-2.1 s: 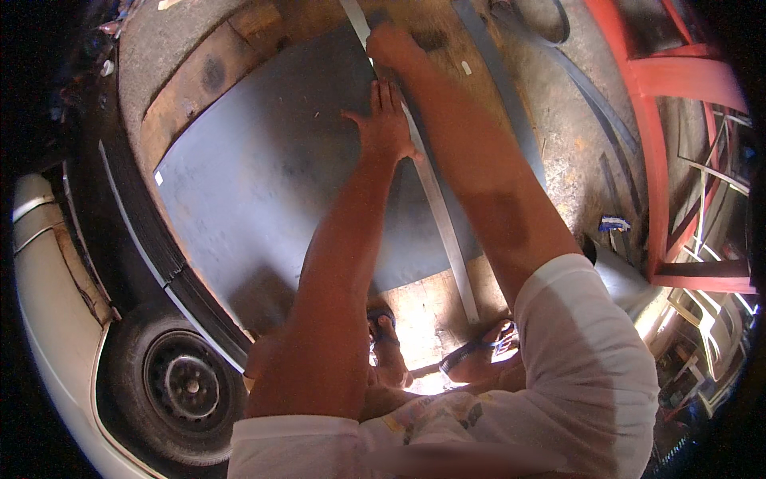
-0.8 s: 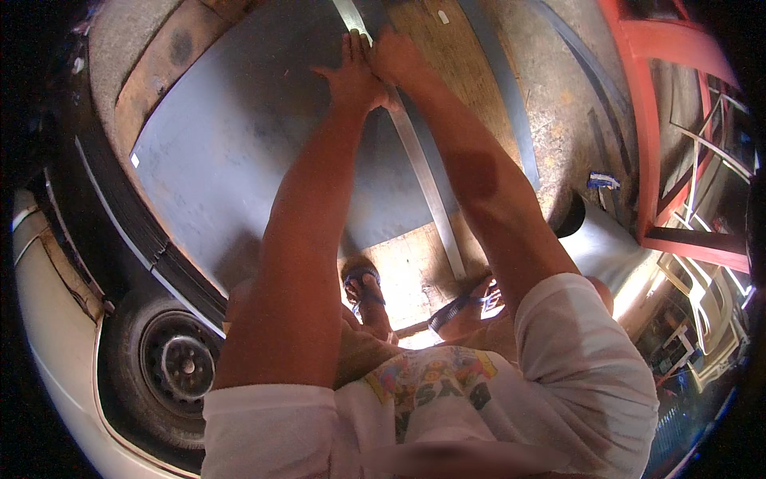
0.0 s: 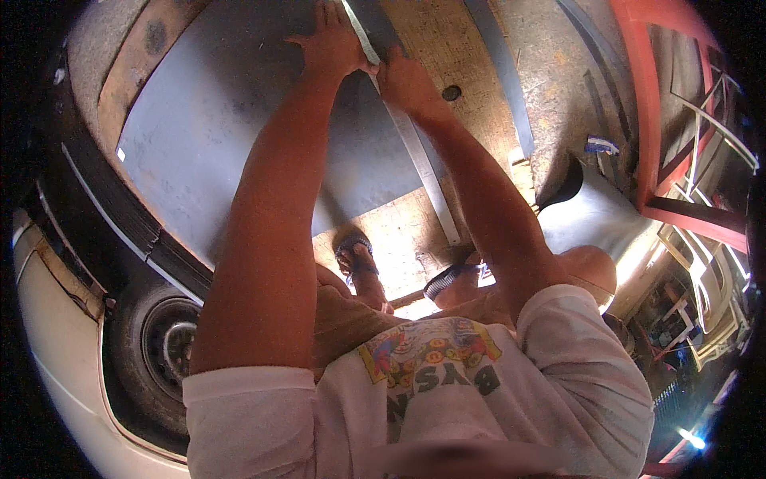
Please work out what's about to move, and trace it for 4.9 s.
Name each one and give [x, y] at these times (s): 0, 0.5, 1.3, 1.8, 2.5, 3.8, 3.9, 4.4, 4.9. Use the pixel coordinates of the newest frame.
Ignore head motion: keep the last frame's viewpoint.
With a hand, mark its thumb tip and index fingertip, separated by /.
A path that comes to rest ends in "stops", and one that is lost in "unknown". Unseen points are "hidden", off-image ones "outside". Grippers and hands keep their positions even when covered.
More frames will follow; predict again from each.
long steel ruler: [378, 72] [378, 72] [378, 72] [378, 72] [378, 72] [374, 86] [356, 79] [326, 60] [330, 77]
utility knife: [388, 60] [403, 91] [418, 118] [411, 121] [425, 161] [497, 144] [489, 138] [469, 127] [469, 127]
left hand: [369, 62]/[338, 0] [375, 70]/[335, 3] [379, 68]/[358, 26] [402, 140]/[378, 89] [396, 131]/[371, 81] [387, 119]/[382, 75] [373, 117]/[364, 83] outside outside
right hand: [375, 65]/[393, 59] [404, 105]/[411, 98] [410, 118]/[420, 108] [405, 121]/[414, 110] [421, 169]/[428, 160] [490, 145]/[503, 131] [489, 140]/[504, 126] [382, 18]/outside outside

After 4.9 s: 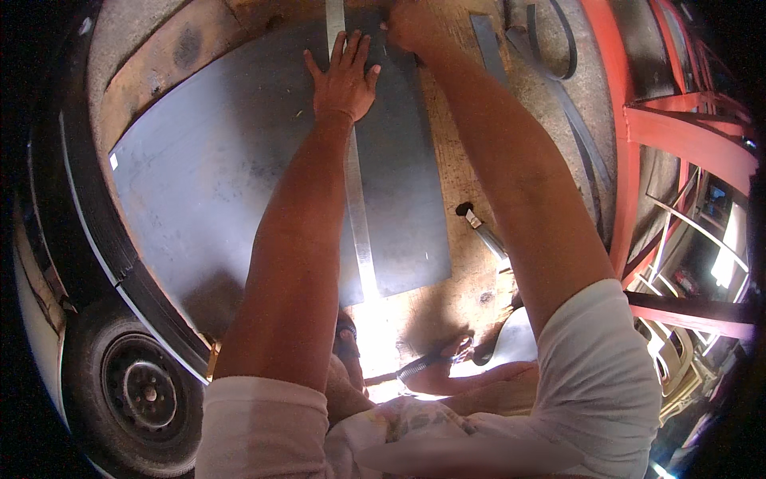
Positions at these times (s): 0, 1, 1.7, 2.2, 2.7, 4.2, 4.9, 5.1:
dark gray rubber strip: [420, 134] [428, 143] [434, 150] [418, 124] [434, 213] [459, 263] [473, 334] [491, 363]
left hand: [374, 64]/[365, 37] [380, 64]/[374, 36] [381, 64]/[379, 38] [376, 56]/[368, 30] [370, 42]/[364, 15] [420, 184]/[418, 146] [414, 183]/[405, 138] [412, 176]/[410, 139]
right hand: [394, 15]/outside [405, 12]/[400, 3] [404, 45]/[397, 28] [430, 196]/[423, 183] [462, 384]/[465, 374] [510, 384]/[505, 382] [546, 451]/[550, 443] [559, 464]/[563, 453]

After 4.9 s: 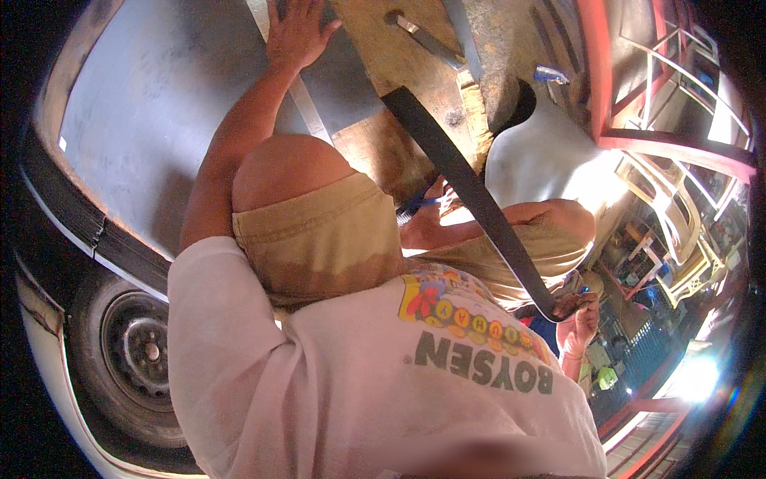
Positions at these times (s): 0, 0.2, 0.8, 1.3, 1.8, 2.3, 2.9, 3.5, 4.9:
long steel ruler: [275, 50] [275, 50] [275, 50] [275, 50] [275, 50] [275, 50] [265, 28] [271, 24] [245, 47]
dark gray rubber strip: [461, 177] [493, 205] outside outside outside outside outside outside outside
right hand: [586, 307]/[587, 297] [606, 323]/[606, 308] unknown

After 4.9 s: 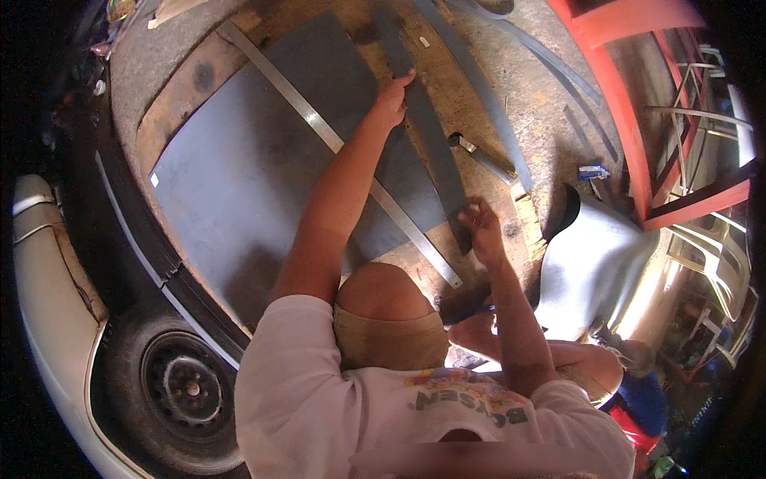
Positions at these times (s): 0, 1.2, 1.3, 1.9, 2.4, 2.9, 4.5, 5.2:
dark gray rubber strip: [421, 114] [398, 112] [399, 118] [393, 107] [409, 119] stops
left hand: [409, 66]/[409, 72] [382, 53]/[349, 21] [385, 56]/[350, 29] [387, 56]/[352, 28] [391, 51]/[361, 23] [391, 49]/[360, 17] [392, 56]/[361, 25] [396, 53]/[362, 26]
right hand: [460, 215]/[463, 200] [442, 214]/[463, 199] [446, 223]/[464, 209] [443, 228]/[464, 213] [446, 218]/[468, 203] stops

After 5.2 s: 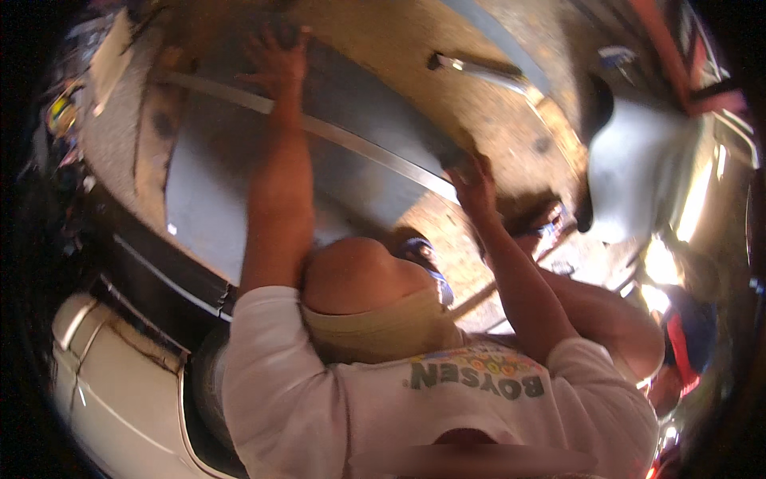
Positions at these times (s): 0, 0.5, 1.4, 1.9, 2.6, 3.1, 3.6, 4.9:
dark gray rubber strip: [353, 86] [356, 84] [357, 90] [358, 88] [359, 87] [354, 79] [389, 89] [389, 89]
small white chalk piece: outside outside outside outside outside outside outside [393, 186]
right hand: [451, 173]/[468, 151] [451, 167]/[466, 145] [451, 177]/[467, 154] [452, 175]/[467, 153] [448, 171]/[465, 150] [448, 165]/[464, 141] [436, 123]/[445, 95] [424, 177]/[420, 172]

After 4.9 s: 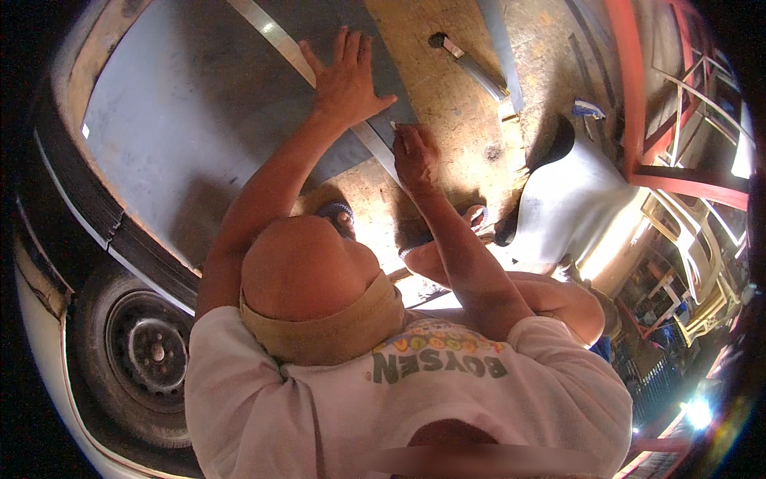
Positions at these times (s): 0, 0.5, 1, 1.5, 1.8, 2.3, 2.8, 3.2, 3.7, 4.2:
small white chalk piece: [394, 125] [388, 124] [394, 124] [392, 114] [404, 102] outside outside outside outside outside
left hand: [388, 95]/[367, 39] [378, 92]/[360, 38] [382, 93]/[364, 39] [384, 91]/[367, 37] [386, 76]/[359, 24] [343, 10]/outside [333, 18]/outside stops
right hand: [400, 134]/[400, 128] [392, 133]/[393, 129] [394, 135]/[396, 133] [395, 126]/[395, 122] [412, 108]/[416, 102] outside outside outside outside outside

